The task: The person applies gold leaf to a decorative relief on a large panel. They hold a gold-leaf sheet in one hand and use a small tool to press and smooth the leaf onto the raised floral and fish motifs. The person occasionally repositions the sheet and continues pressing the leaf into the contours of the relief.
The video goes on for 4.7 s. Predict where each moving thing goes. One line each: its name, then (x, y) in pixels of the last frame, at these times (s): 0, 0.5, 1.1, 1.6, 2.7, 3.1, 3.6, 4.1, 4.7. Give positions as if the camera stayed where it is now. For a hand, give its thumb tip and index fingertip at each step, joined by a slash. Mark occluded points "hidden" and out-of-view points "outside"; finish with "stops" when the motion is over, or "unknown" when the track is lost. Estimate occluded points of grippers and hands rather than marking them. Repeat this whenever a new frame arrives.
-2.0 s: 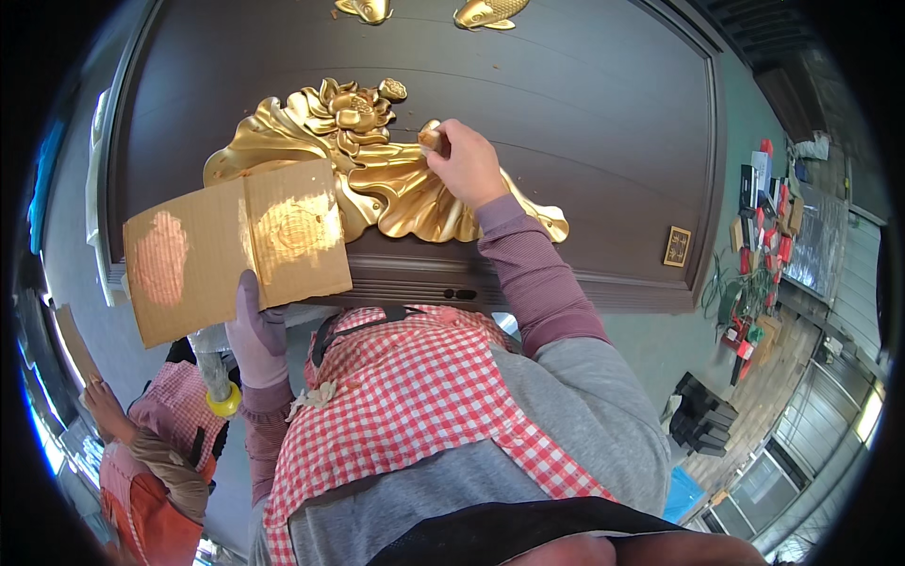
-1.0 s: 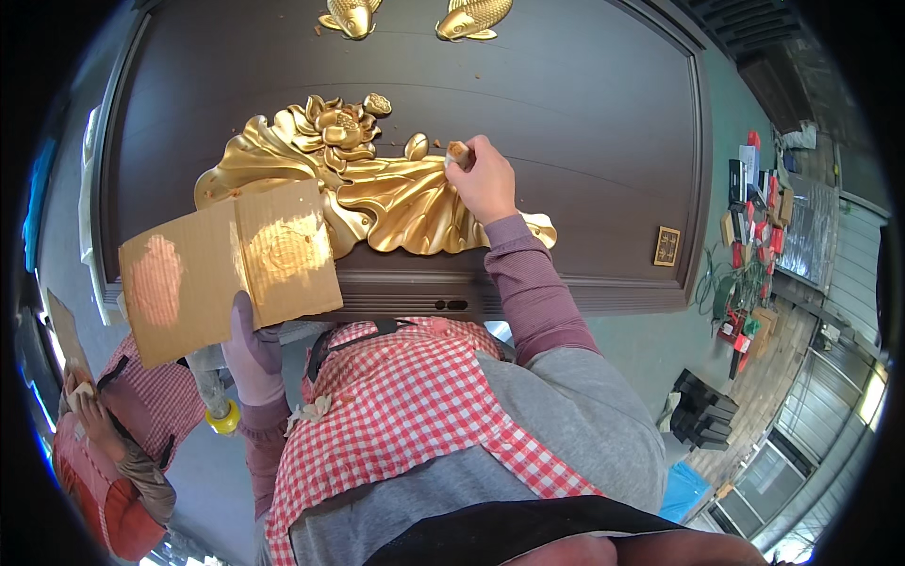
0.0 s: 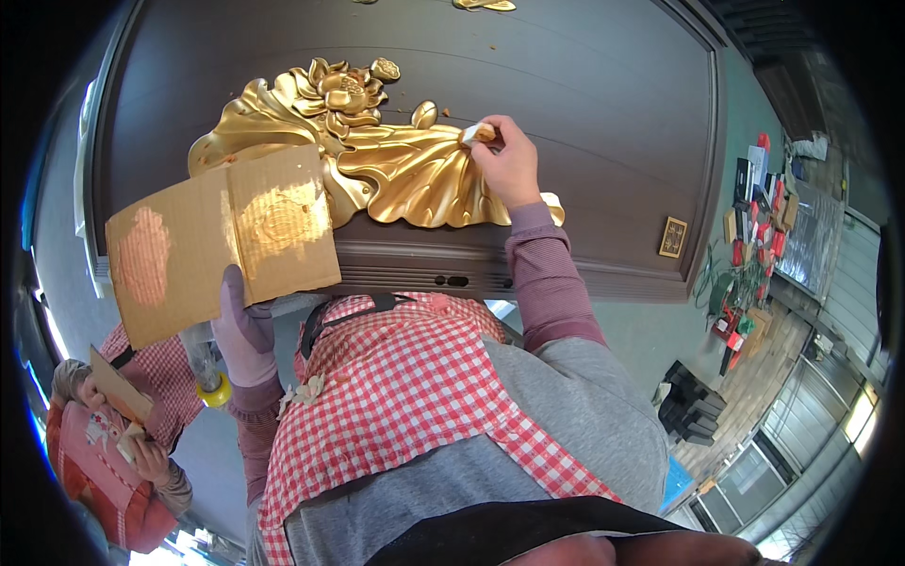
cardboard palette with gold and copper paint patches: (223, 241) (225, 243) (214, 257) (216, 267) (213, 278) (210, 299) (212, 301) (210, 299) (223, 289)
small gold-stained white sponge: (478, 134) (466, 128) (415, 127) (392, 128) (369, 110) (325, 87) (324, 85) (329, 84) (354, 88)
left hand: (261, 285)/(235, 264) (264, 283)/(236, 261) (253, 291)/(229, 272) (261, 298)/(230, 279) (257, 308)/(242, 288) (257, 329)/(227, 308) (258, 329)/(232, 309) (254, 327)/(226, 305) (267, 320)/(245, 302)
right hand: (473, 142)/(478, 125) (459, 135)/(462, 120) (414, 131)/(411, 118) (391, 133)/(386, 120) (364, 131)/(360, 106) (331, 96)/(328, 82) (324, 97)/(328, 90) (332, 94)/(327, 81) (358, 101)/(348, 91)

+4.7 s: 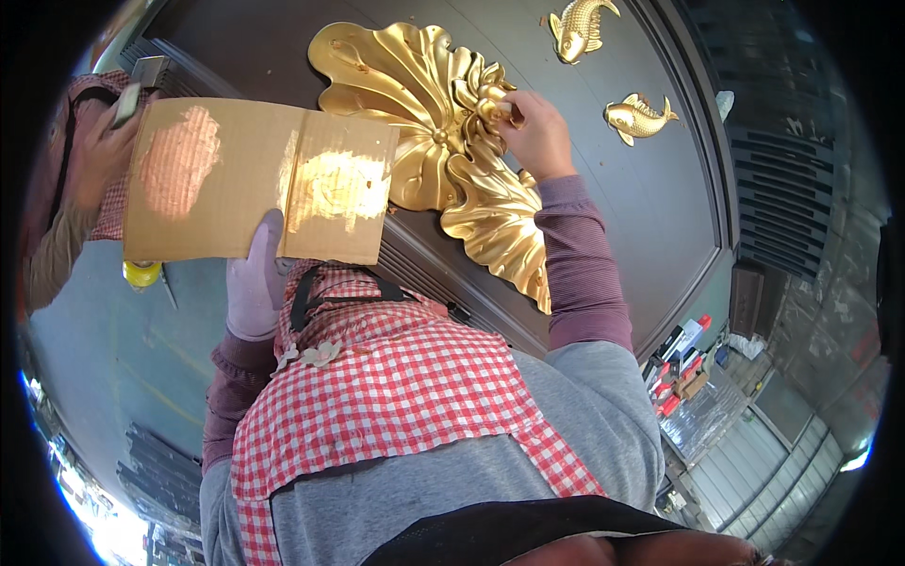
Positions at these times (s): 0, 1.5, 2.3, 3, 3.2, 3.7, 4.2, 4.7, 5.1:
cardboard palette with gold and copper paint patches: (260, 180) (243, 183) (191, 257) (208, 263) (211, 267) (208, 265) (208, 269) (209, 263) (209, 259)
small gold-stained white sponge: (503, 112) (366, 202) (419, 173) (418, 163) (400, 187) (403, 160) (406, 189) (445, 179) (417, 197)
left hand: (282, 243)/(275, 210) (285, 242)/(285, 225) (218, 300)/(211, 280) (239, 310)/(227, 285) (236, 311)/(230, 287) (236, 312)/(229, 285) (238, 303)/(234, 284) (239, 299)/(226, 282) (238, 303)/(222, 283)
right hand: (496, 124)/(498, 110) (372, 219)/(365, 190) (425, 174)/(421, 162) (418, 173)/(420, 156) (403, 194)/(402, 177) (407, 171)/(406, 154) (408, 196)/(409, 184) (445, 186)/(444, 176) (424, 201)/(418, 190)

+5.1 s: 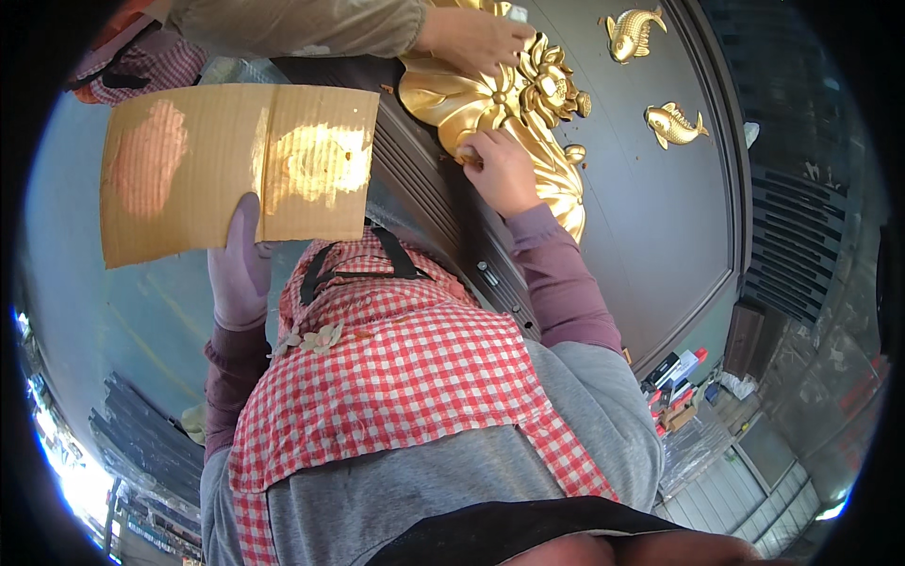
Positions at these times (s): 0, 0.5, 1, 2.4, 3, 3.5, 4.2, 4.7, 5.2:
cardboard palette with gold and copper paint patches: (240, 168) (238, 171) (241, 166) (235, 168) (236, 161) (234, 159) (244, 147) (234, 157) (252, 127)
small gold-stained white sponge: (465, 154) (522, 147) (481, 137) (508, 102) (489, 147) (505, 161) (499, 155) (507, 148) (562, 171)
left hand: (259, 223)/(248, 195) (261, 215)/(250, 194) (257, 226)/(255, 189) (268, 222)/(248, 194) (265, 215)/(248, 190) (244, 207)/(243, 185) (259, 197)/(251, 171) (237, 198)/(246, 172) (260, 189)/(260, 160)
right hand: (471, 160)/(469, 147) (515, 157)/(518, 143) (485, 147)/(487, 136) (516, 110)/(514, 99) (495, 154)/(495, 146) (504, 169)/(503, 158) (497, 162)/(499, 151) (505, 156)/(512, 145) (551, 173)/(567, 171)

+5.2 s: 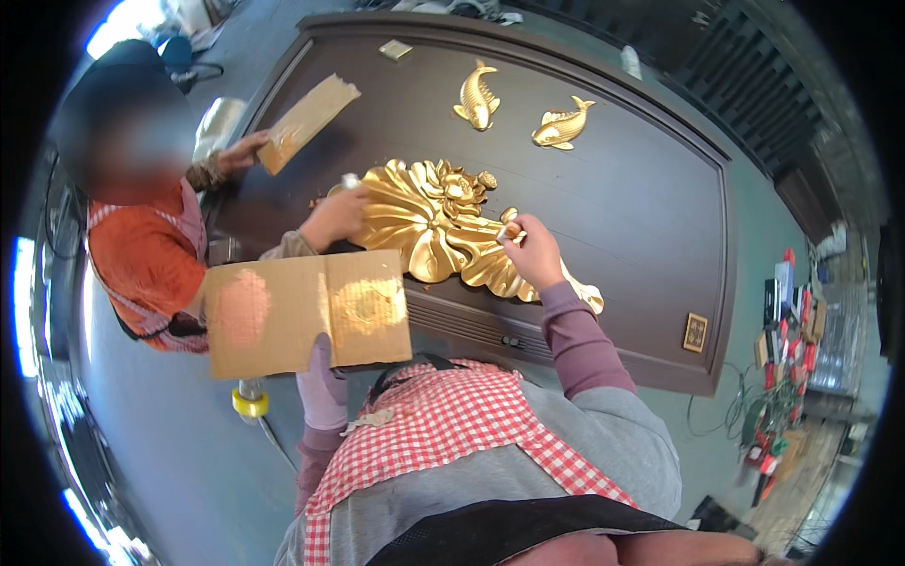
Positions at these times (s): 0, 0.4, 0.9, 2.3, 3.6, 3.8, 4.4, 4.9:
cardboard palette with gold and copper paint patches: (308, 313) (341, 330) (378, 427) outside outside outside outside outside
small gold-stained white sponge: (511, 232) (526, 344) (435, 489) outside hidden hidden hidden hidden
left hand: (330, 346)/(322, 330) (346, 376)/(348, 357) (367, 446)/(382, 439) outside outside outside outside outside
right hand: (505, 239)/(514, 230) (520, 352)/(533, 342) (426, 492)/(437, 481) outside outside outside outside outside

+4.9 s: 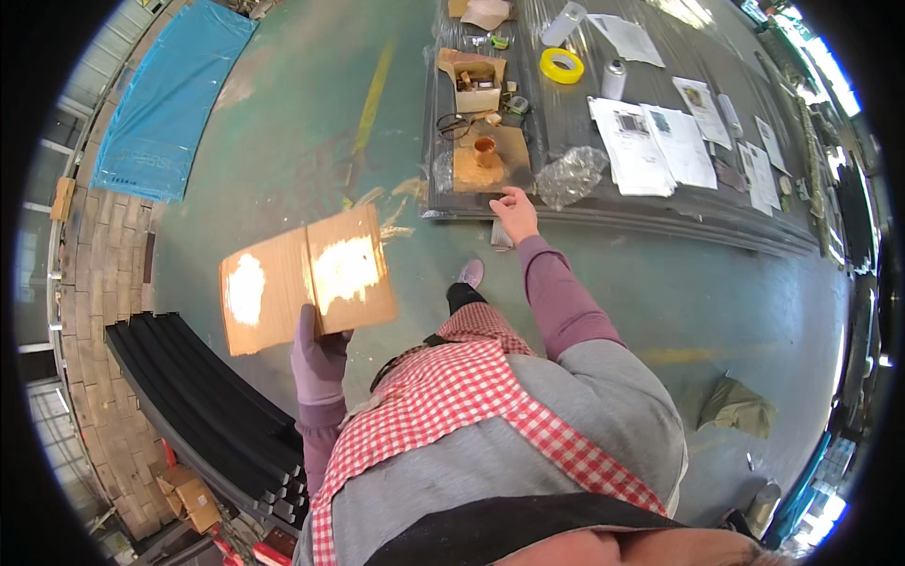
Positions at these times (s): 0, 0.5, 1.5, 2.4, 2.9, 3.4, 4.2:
cardboard palette with gold and copper paint patches: (308, 279) (262, 191) (387, 54) (387, 53) (391, 48) (411, 50) (445, 64)
small gold paint cup: (485, 149) (488, 160) (421, 36) (421, 41) (438, 56) (500, 114) (485, 164)
left hand: (300, 310)/(315, 295) (249, 209)/(262, 205) (374, 90)/(387, 68) (372, 97)/(386, 72) (382, 81)/(395, 67) (403, 81)/(411, 67) (432, 71)/(438, 78)
right hand: (489, 203)/(501, 193) (476, 180)/(495, 158) (444, 78)/(455, 36) (441, 74)/(446, 32) (441, 85)/(462, 50) (490, 133)/(518, 110) (485, 194)/(506, 181)

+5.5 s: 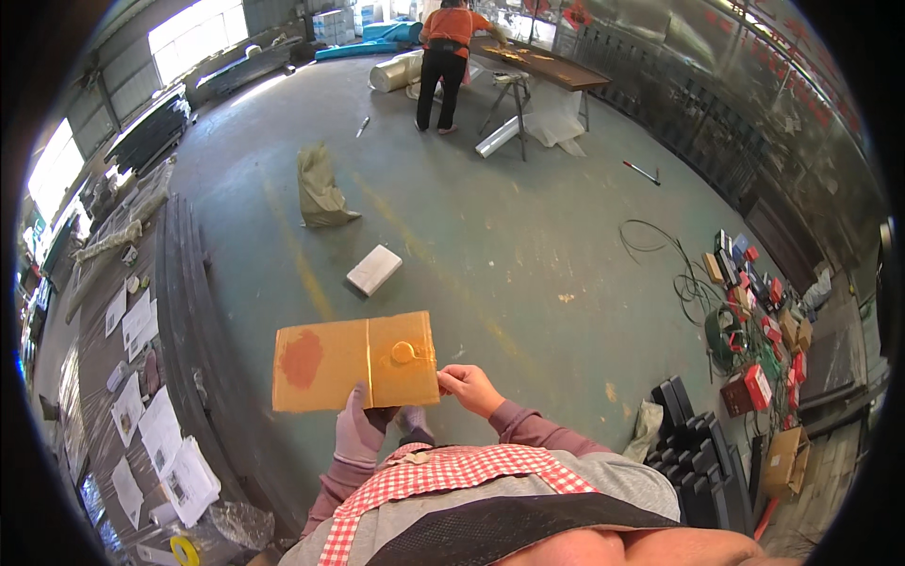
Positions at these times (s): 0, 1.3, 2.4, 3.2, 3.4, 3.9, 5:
cardboard palette with gold and copper paint patches: (355, 362) (422, 112) (404, 74) (434, 54) (439, 51) (463, 48) (481, 49)
small gold-stained white sponge: hidden hidden (446, 67) (474, 46) (479, 44) (491, 50) (502, 51)
left hand: (360, 384)/(376, 373) (431, 117)/(432, 119) (403, 74)/(407, 79) (433, 55)/(435, 61) (436, 50)/(441, 56) (463, 48)/(465, 53) (479, 48)/(482, 54)
right hand: (437, 379)/(435, 386) (437, 133)/(433, 126) (447, 68)/(444, 68) (476, 47)/(476, 46) (479, 44)/(481, 43) (491, 51)/(492, 48) (499, 52)/(503, 51)

